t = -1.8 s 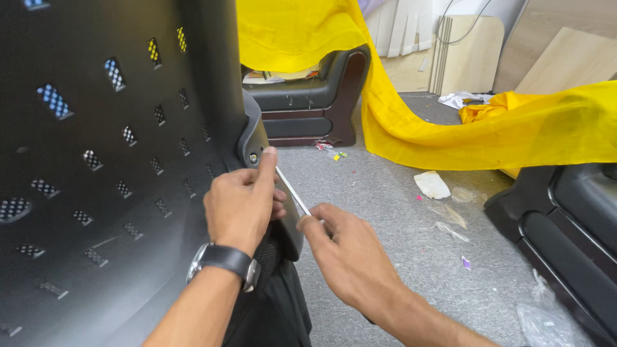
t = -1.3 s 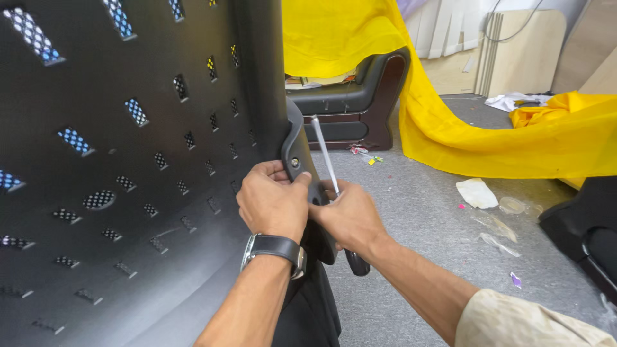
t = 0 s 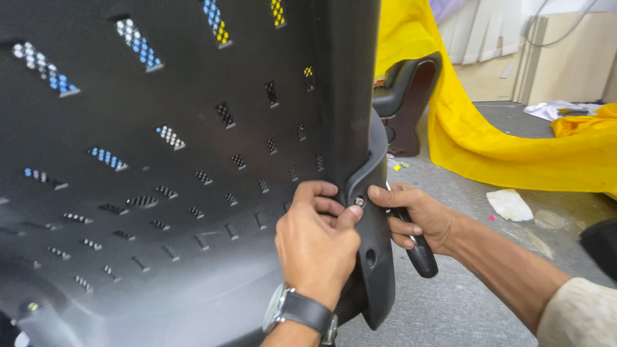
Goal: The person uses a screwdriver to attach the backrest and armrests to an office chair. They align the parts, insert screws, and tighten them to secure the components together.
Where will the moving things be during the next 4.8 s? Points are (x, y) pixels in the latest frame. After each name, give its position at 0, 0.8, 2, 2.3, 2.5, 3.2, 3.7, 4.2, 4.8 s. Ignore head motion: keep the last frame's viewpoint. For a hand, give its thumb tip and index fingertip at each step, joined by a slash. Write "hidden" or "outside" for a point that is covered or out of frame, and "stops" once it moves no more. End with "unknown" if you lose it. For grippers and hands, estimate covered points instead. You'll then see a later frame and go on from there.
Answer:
black-handled screwdriver: (402, 220) (458, 257) (469, 270) (462, 267) (465, 260) (462, 256) (588, 199) (482, 125) (557, 171)
black perforated chair backrest: (183, 135) (282, 88) (263, 89) (263, 87) (269, 91) (267, 89) (276, 95) (278, 95) (285, 85)
black office chair with armrests: (280, 299) (314, 278) (305, 287) (302, 290) (305, 283) (304, 277) (313, 295) (316, 313) (344, 319)
small silver screw: (359, 201) (449, 238) hidden hidden hidden (505, 272) stops
left hand: (355, 211)/(333, 190) (401, 223)/(390, 225) (412, 219)/(392, 231) (402, 227)/(386, 232) (404, 235)/(389, 242) (441, 259)/(390, 216) (451, 258)/(393, 220) (457, 260)/(406, 210) (498, 104)/(518, 82)
right hand: (372, 188)/(376, 212) (418, 219)/(418, 239) (433, 217)/(428, 242) (424, 216)/(428, 245) (421, 222)/(424, 237) (422, 230)/(424, 238) (501, 175)/(550, 159) (403, 145)/(426, 115) (506, 120)/(519, 158)

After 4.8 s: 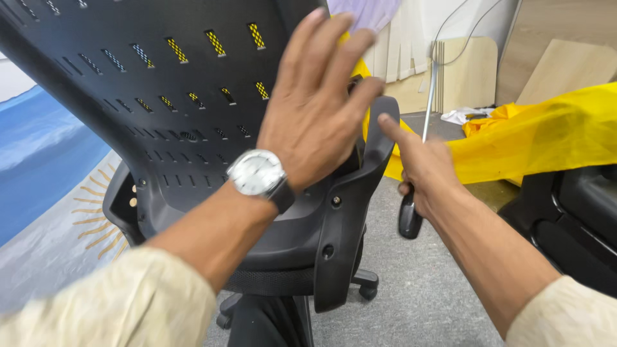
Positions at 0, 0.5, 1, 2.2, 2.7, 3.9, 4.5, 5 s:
black-handled screwdriver: (422, 154) (397, 163) (393, 187) (445, 178) (511, 172) (574, 334) outside (542, 280)
black perforated chair backrest: (198, 96) (214, 88) (232, 88) (249, 115) (296, 138) (298, 128) (321, 124) (318, 111)
black office chair with armrests: (260, 275) (273, 267) (277, 264) (250, 274) (359, 309) (414, 346) outside (427, 345)
left hand: (352, 104)/(360, 89) (366, 117)/(342, 118) (373, 120)/(346, 121) (400, 236)/(355, 213) (470, 223)/(455, 204) (473, 194)/(482, 199) (501, 217)/(512, 200) (485, 247)/(447, 214)
right hand: (384, 119)/(400, 148) (369, 127)/(368, 141) (373, 134)/(365, 147) (400, 141)/(429, 160) (474, 117)/(480, 131) (516, 272)/(512, 268) (517, 270)/(524, 305) (570, 213)/(519, 255)

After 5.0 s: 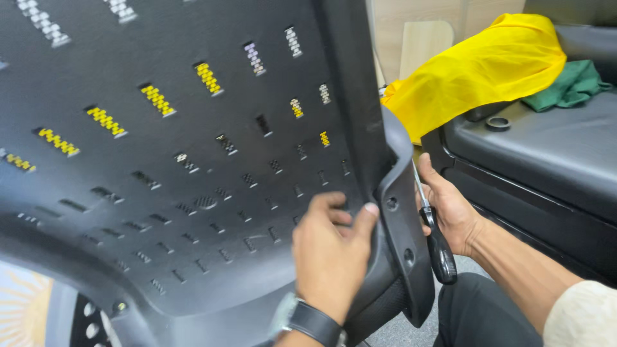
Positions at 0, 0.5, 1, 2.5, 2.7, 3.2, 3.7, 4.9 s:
black-handled screwdriver: (428, 214) (407, 208) (385, 211) (281, 127) (270, 127) (292, 161) (266, 132) (382, 217)
black perforated chair backrest: (193, 145) (159, 134) (136, 130) (125, 148) (111, 156) (115, 166) (126, 143) (183, 122)
black office chair with armrests: (362, 308) (277, 327) (232, 325) (208, 308) (206, 315) (202, 300) (189, 295) (230, 300)
left hand: (373, 209)/(341, 193) (373, 207)/(346, 197) (346, 199)/(331, 194) (324, 242)/(270, 209) (325, 248)/(269, 216) (301, 235)/(252, 202) (292, 260)/(244, 224) (112, 216)/(106, 226)
right hand: (426, 156)/(408, 201) (396, 154)/(374, 191) (368, 156)/(362, 194) (205, 108)/(217, 80) (198, 109)/(207, 77) (207, 135)/(218, 108) (182, 101)/(196, 75) (325, 213)/(369, 186)

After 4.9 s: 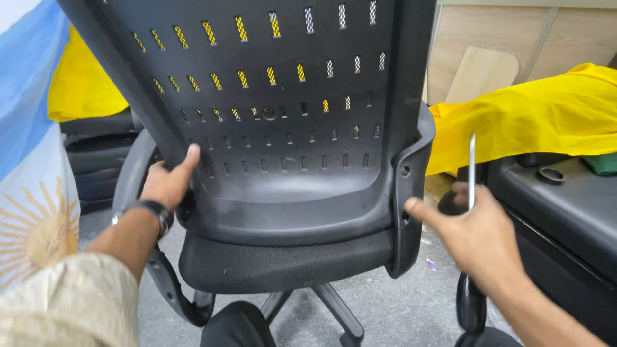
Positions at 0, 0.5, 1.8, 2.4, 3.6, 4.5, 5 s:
black-handled screwdriver: (471, 227) (444, 227) (466, 220) (457, 186) (392, 249) (386, 224) (243, 255)
black perforated chair backrest: (272, 87) (271, 76) (267, 129) (304, 110) (293, 146) (201, 29) hidden
black office chair with armrests: (289, 262) (286, 261) (315, 288) (329, 256) (409, 236) stops
left hand: (197, 151)/(182, 161) (176, 140)/(128, 124) (257, 116)/(200, 97) (266, 141)/(215, 126) (236, 172)/(194, 173) unknown
right hand: (412, 206)/(459, 193) (400, 223)/(430, 204) (434, 182)/(452, 185) (434, 151)/(441, 168) (367, 193)/(373, 218) (350, 169)/(369, 195) (178, 210)/(198, 241)

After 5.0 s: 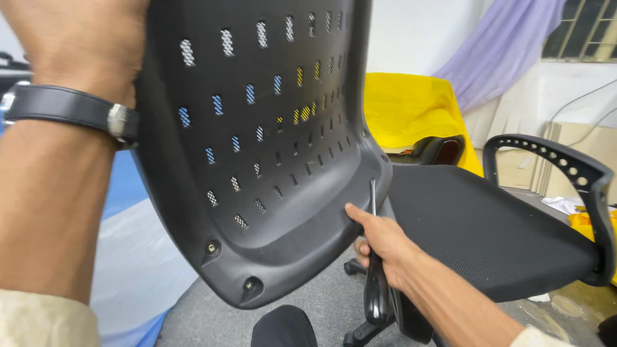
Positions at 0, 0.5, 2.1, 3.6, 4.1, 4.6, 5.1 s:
black-handled screwdriver: (375, 251) (320, 230) (320, 332) (349, 251) (511, 281) (511, 304) outside
black perforated chair backrest: (265, 106) (148, 181) (253, 274) (362, 267) stops
black office chair with armrests: (472, 231) (472, 231) (472, 231) (472, 231) (419, 228) (433, 241) (453, 266)
right hand: (348, 206)/(347, 232) (283, 183)/(285, 203) (314, 311)/(304, 318) (346, 241)/(332, 234) (481, 254)/(488, 252) (474, 273)/(506, 278) outside

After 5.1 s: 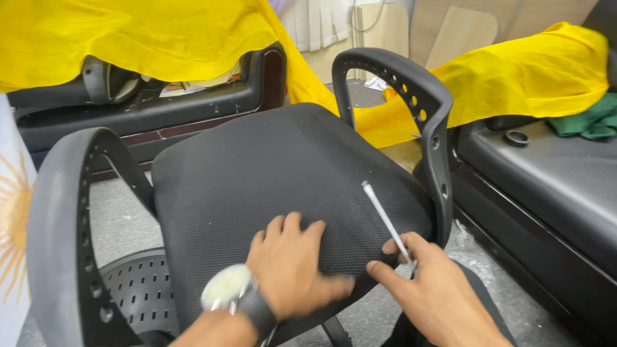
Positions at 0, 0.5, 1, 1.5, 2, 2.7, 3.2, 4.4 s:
black-handled screwdriver: (413, 268) (498, 248) (485, 180) (482, 177) (482, 179) (481, 172) (492, 222) (571, 277)
black office chair with armrests: (284, 207) (264, 211) (284, 209) stops
small silver screw: (435, 142) (435, 142) (435, 142) (444, 152) (447, 152) (441, 148) (464, 185) (511, 246)
left hand: (339, 286)/(314, 227) (395, 126)/(406, 133) (414, 136)/(423, 146) (416, 142)/(429, 146) (417, 145)/(429, 149) (427, 142)/(426, 143) (458, 174)/(440, 170) (484, 230)/(488, 222)
right hand: (373, 271)/(392, 258) (493, 221)/(464, 221) (454, 160)/(450, 159) (444, 159)/(447, 157) (446, 159)/(448, 156) (445, 153)/(444, 152) (472, 180)/(460, 197) (507, 252)/(494, 237)

